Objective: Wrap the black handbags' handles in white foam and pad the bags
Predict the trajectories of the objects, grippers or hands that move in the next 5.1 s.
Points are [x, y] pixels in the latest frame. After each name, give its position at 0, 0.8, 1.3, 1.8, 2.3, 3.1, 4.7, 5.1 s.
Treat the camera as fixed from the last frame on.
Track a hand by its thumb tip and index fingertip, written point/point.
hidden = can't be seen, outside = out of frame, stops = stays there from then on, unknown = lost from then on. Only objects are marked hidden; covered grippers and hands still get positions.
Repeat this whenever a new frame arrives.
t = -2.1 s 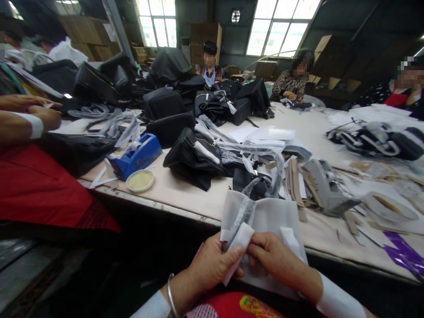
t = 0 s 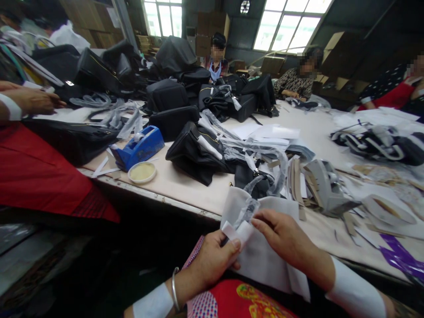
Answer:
brown and white cardboard strip: [233, 231] [237, 234] [233, 232] [232, 235] [233, 236] [240, 243] hidden [248, 238]
right hand: [252, 222]/[253, 226] [246, 222]/[251, 231] [239, 235]/[239, 235] [233, 229]/[237, 236] [235, 236]/[241, 240] [248, 253]/[242, 251] [355, 206]/[356, 217] [295, 242]/[290, 250]

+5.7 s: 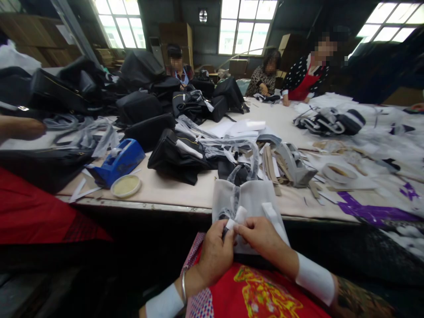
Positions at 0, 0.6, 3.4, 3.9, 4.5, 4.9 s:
black handbag with gold zipper: [178, 156] [178, 156] outside [287, 93] [272, 106] [272, 106]
brown and white cardboard strip: [231, 225] [230, 224] hidden hidden [229, 229] [223, 229]
left hand: [232, 229]/[235, 226] [232, 228]/[234, 226] outside [293, 94]/[285, 100] [216, 179]/[212, 186] [217, 207]/[215, 213]

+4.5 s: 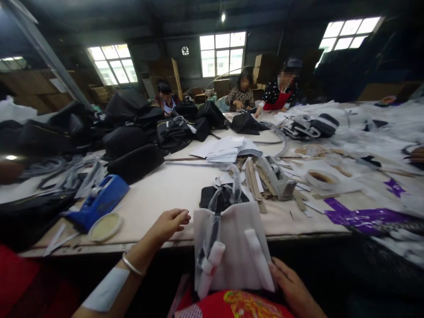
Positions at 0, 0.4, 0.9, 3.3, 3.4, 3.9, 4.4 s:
black handbag covered in white foam: [231, 247] [232, 241] [215, 220] [215, 230] [213, 231] [209, 226] [209, 220]
brown and white cardboard strip: [208, 266] [202, 267] [175, 224] [182, 217] [180, 217] [179, 213] hidden
left hand: [191, 211]/[192, 215] [193, 242]/[194, 247] [173, 205]/[175, 215] [175, 264]/[172, 245] [176, 265]/[171, 244] [180, 201]/[181, 196] [230, 165]/[226, 171]
right hand: [268, 261]/[259, 259] [260, 262]/[251, 257] [235, 225]/[233, 231] [203, 209]/[199, 211] [206, 202]/[200, 204] [238, 212]/[233, 212] [241, 185]/[235, 190]

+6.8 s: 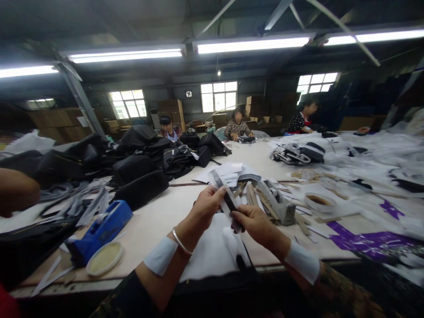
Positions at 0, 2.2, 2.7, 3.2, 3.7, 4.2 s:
long black strap in translucent wrapping: [227, 198] [226, 202] [222, 205] [218, 209] [220, 207] [216, 211]
right hand: [229, 214]/[233, 226] [226, 228]/[233, 230] [231, 234]/[231, 239] [225, 235]/[234, 246] [227, 228]/[238, 238] [225, 242]/[228, 251]

